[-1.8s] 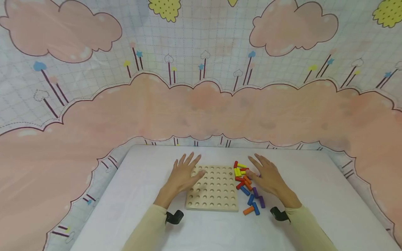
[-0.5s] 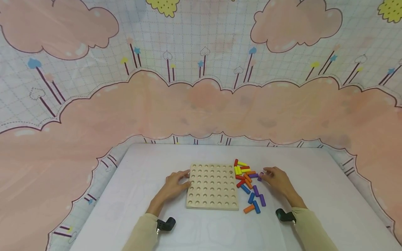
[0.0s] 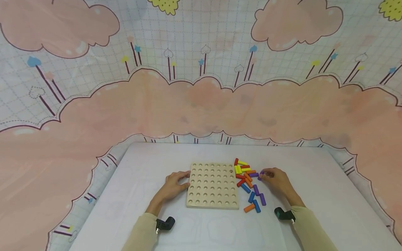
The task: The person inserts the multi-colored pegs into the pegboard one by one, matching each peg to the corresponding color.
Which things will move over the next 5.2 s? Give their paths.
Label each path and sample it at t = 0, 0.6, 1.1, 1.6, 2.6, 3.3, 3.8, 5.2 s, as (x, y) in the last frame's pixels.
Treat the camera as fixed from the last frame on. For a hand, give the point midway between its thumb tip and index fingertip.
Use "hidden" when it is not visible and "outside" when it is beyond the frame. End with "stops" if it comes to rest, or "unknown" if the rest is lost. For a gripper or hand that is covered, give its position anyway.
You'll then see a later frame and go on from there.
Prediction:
purple peg: (261, 176) (261, 174) (255, 167) (241, 160) (215, 160) (213, 162) stops
right hand: (257, 174) (256, 173) (251, 166) (236, 159) (211, 160) (209, 162) (209, 161) (224, 159)

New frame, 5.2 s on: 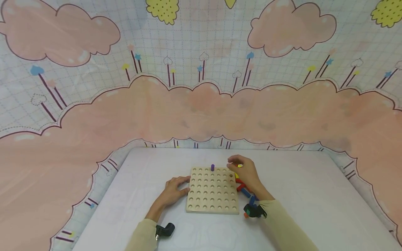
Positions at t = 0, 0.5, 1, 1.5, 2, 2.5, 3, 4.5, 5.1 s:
purple peg: (262, 202) (262, 202) (262, 202) (262, 202) (262, 202) (263, 203) (264, 203) (240, 171) (230, 166)
right hand: (224, 162) (237, 168) (248, 178) (256, 190) (256, 199) (257, 200) (257, 199) (234, 169) (224, 165)

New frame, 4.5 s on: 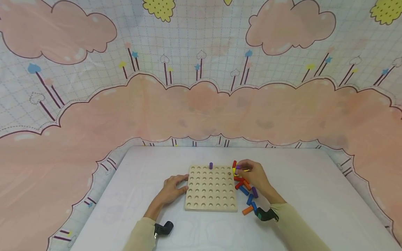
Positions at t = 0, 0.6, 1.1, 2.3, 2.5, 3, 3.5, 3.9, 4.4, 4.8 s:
purple peg: (238, 169) (228, 165) (222, 162) (217, 166) stops
right hand: (232, 168) (223, 164) (217, 162) (212, 165) (212, 165) (216, 161) (229, 164) (242, 164) (252, 170) (254, 175)

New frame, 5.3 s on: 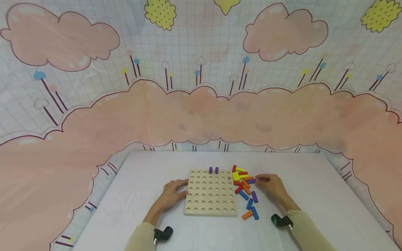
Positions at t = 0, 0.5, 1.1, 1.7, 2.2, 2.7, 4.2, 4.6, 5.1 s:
purple peg: (251, 181) (252, 181) (252, 181) (255, 177) (249, 171) (237, 168) (223, 170) stops
right hand: (252, 180) (251, 181) (252, 181) (253, 175) (247, 169) (233, 165) (219, 169) (221, 165) (232, 166)

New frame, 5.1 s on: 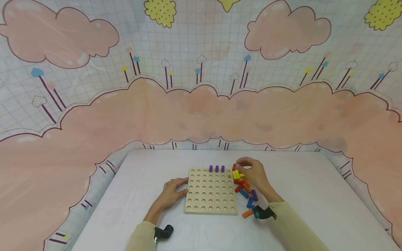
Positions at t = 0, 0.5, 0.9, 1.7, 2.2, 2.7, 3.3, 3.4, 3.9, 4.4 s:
purple peg: (254, 195) (254, 195) (254, 195) (255, 195) (255, 193) (256, 189) (249, 177) (247, 175) (240, 167) (233, 164)
right hand: (233, 164) (246, 175) (251, 185) (249, 193) (250, 193) (251, 189) (244, 176) (243, 175) (235, 167) (229, 163)

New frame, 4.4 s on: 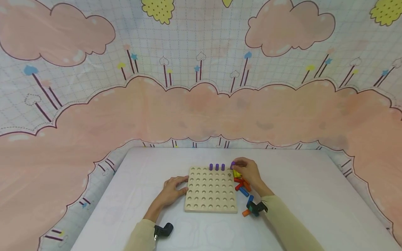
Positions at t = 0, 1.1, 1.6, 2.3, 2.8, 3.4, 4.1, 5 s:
right hand: (229, 164) (226, 166) (227, 165) (236, 168) (245, 178) (251, 191) (248, 199) (245, 199)

